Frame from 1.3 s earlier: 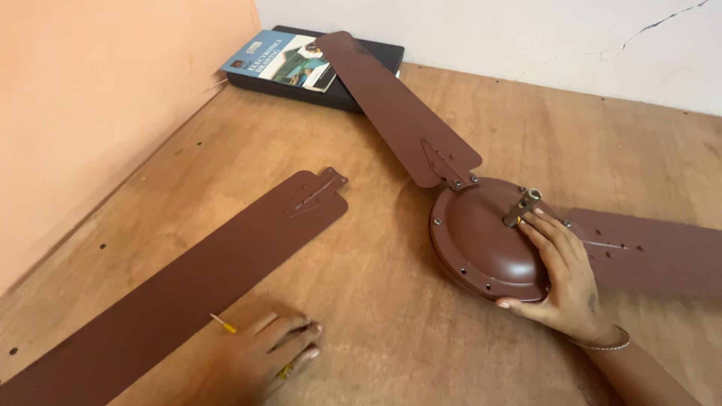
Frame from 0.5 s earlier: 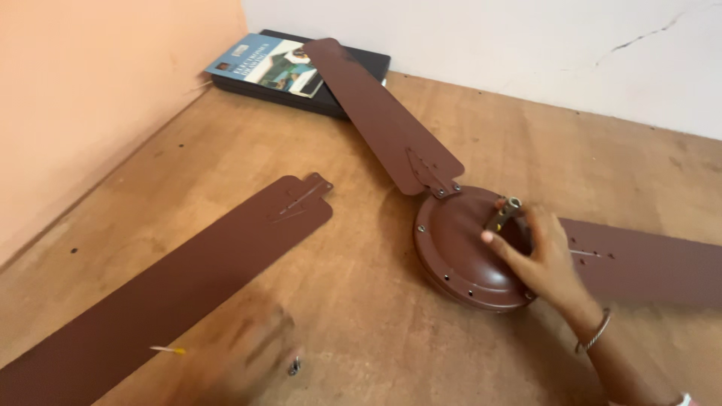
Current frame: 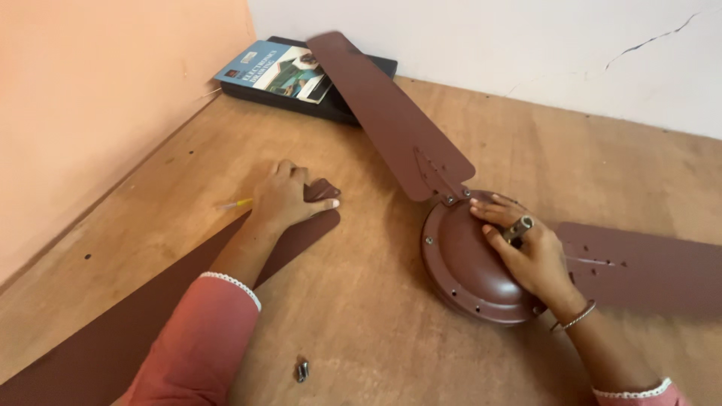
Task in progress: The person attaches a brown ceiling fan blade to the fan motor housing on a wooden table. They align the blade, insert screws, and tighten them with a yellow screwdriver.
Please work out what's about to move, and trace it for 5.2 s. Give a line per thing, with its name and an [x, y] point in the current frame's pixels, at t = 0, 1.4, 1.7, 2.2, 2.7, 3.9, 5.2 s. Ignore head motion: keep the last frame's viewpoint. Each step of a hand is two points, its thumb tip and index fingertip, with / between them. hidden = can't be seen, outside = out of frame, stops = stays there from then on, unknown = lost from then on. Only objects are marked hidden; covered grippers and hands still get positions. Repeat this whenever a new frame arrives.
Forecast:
brown fan blade: [169, 300] [203, 315] [292, 348] [371, 396] [423, 399] [419, 361] [432, 343]
brown fan motor housing with two blades: [489, 256] [481, 252] [472, 248] [488, 226] stops
yellow screwdriver: [254, 201] [273, 194] [282, 204] [287, 248] [369, 272] [270, 285] [328, 320]
left hand: [335, 208]/[305, 187] [345, 221]/[319, 200] [377, 249]/[343, 230] [417, 258]/[357, 258] [471, 293]/[410, 298] [339, 279]/[336, 272] [405, 290]/[373, 279]
right hand: [486, 229]/[477, 209] [473, 219]/[464, 200] [467, 214]/[460, 199] [477, 246]/[493, 224] [450, 336]/[434, 319] [450, 309]/[433, 298] [475, 283]/[476, 256]

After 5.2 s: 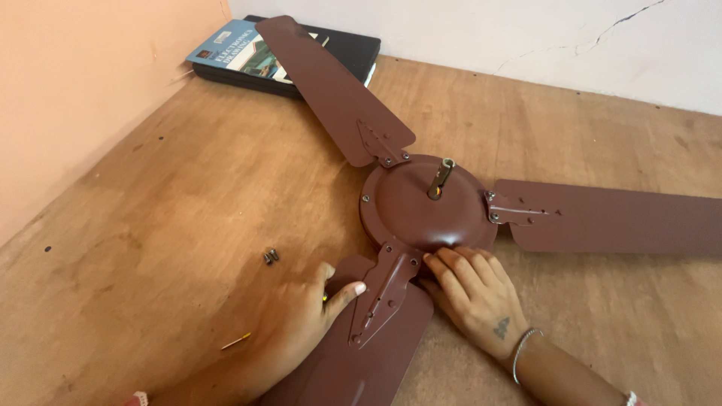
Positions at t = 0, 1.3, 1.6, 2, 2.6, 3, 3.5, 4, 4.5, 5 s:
yellow screwdriver: [271, 324] [201, 270] [231, 247] [312, 257] [314, 248] [311, 247] hidden hidden hidden hidden
small metal screw: [273, 254] [270, 253] [277, 236] [388, 242] [391, 244] [393, 246] [388, 242] [394, 244] [398, 248] [431, 240]
left hand: [357, 290]/[328, 277] [278, 261]/[271, 252] [277, 241]/[275, 229] [384, 249]/[390, 240] [387, 249]/[392, 242] [388, 250]/[396, 243] [383, 250]/[394, 236] [386, 251]/[389, 235] [378, 296]/[332, 270] [381, 294]/[331, 274]
right hand: [431, 283]/[431, 253] [424, 317]/[405, 273] [411, 329]/[405, 272] [405, 321]/[403, 266] [401, 322]/[403, 266] [416, 310]/[401, 265] [447, 313]/[416, 265] [400, 255]/[401, 234] [399, 255]/[401, 242] [425, 242]/[432, 235]

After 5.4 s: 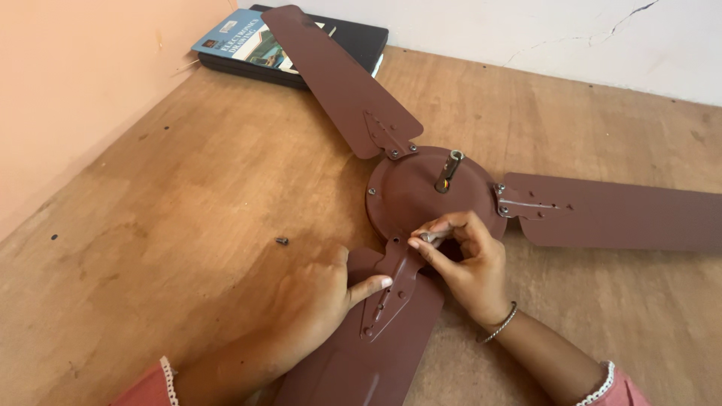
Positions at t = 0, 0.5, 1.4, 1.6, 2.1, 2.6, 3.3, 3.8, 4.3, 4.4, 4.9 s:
yellow screwdriver: hidden hidden hidden hidden hidden hidden hidden [247, 204] [253, 221] [265, 198] [394, 192]
small metal screw: [422, 237] [419, 238] [411, 232] [411, 232] [397, 236] stops
left hand: [388, 283]/[334, 271] [389, 285]/[336, 274] [386, 277]/[337, 270] [384, 279]/[335, 267] [388, 284]/[338, 273] [387, 281]/[337, 271] [373, 278]/[332, 267] [254, 210]/[261, 195] [263, 224]/[250, 197] [273, 204]/[255, 176] [409, 193]/[392, 146]
right hand: [419, 245]/[436, 230] [414, 247]/[418, 232] [415, 238]/[415, 226] [415, 237]/[407, 221] [403, 239]/[396, 228] [398, 240]/[398, 228] [402, 242]/[402, 233] [408, 245]/[403, 237] [404, 243]/[400, 223] [404, 242]/[402, 216] [407, 242]/[410, 211]

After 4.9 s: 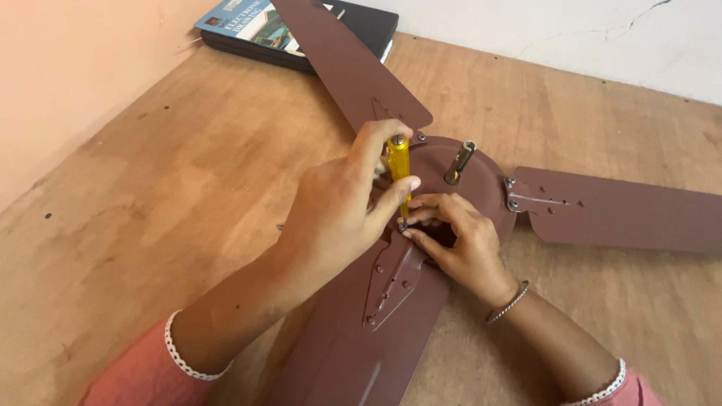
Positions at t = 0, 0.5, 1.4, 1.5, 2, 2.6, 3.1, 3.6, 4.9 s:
yellow screwdriver: [402, 177] [405, 180] [414, 183] [411, 181] [420, 179] [428, 179] [429, 183] [427, 179] [430, 187]
left hand: [417, 179]/[402, 129] [417, 182]/[405, 137] [424, 200]/[432, 166] [424, 195]/[433, 159] [441, 173]/[456, 149] [464, 169]/[470, 139] [456, 168]/[462, 126] [445, 170]/[458, 138] [460, 173]/[462, 137]

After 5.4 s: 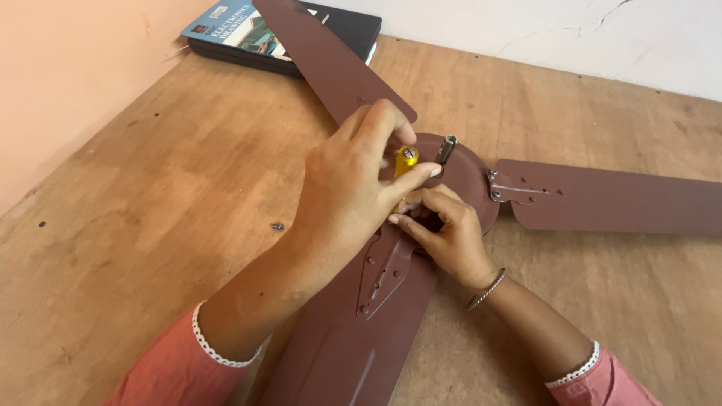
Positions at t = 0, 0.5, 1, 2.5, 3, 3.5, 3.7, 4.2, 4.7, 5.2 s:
left hand: [437, 166]/[402, 139] [437, 171]/[423, 128] [430, 160]/[412, 130] [419, 170]/[426, 127] [418, 166]/[418, 127] [423, 168]/[410, 158] [424, 162]/[438, 137] [424, 169]/[407, 153] [421, 168]/[408, 141] [415, 171]/[401, 151]
right hand: [395, 221]/[404, 200] [396, 217]/[405, 203] [390, 214]/[405, 205] [403, 218]/[400, 200] [401, 216]/[404, 185] [393, 217]/[399, 193] stops

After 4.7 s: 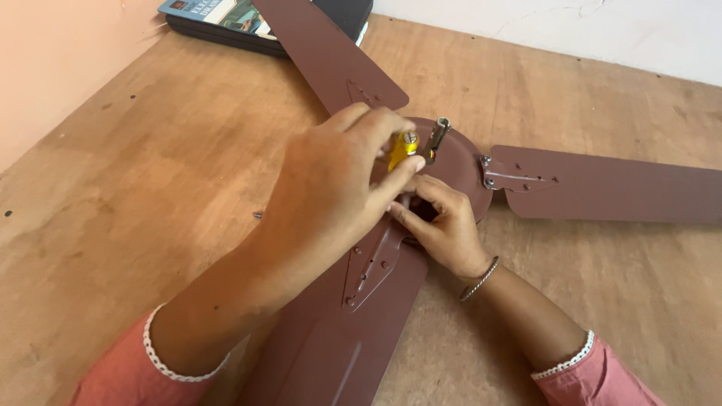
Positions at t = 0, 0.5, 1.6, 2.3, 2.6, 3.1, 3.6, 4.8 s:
yellow screwdriver: [397, 161] [393, 163] [403, 177] [411, 167] [407, 171] [401, 178] [399, 177] [302, 258]
left hand: [416, 161]/[402, 132] [409, 164]/[395, 142] [429, 177]/[393, 141] [411, 176]/[396, 154] [386, 171]/[395, 110] [424, 187]/[407, 149] [404, 189]/[391, 170] [338, 261]/[311, 252]
right hand: [393, 208]/[396, 189] [391, 211]/[392, 190] [395, 211]/[400, 191] [392, 207]/[396, 189] [394, 214]/[393, 195] [394, 212]/[398, 198] [387, 207]/[399, 192] [427, 258]/[414, 220]

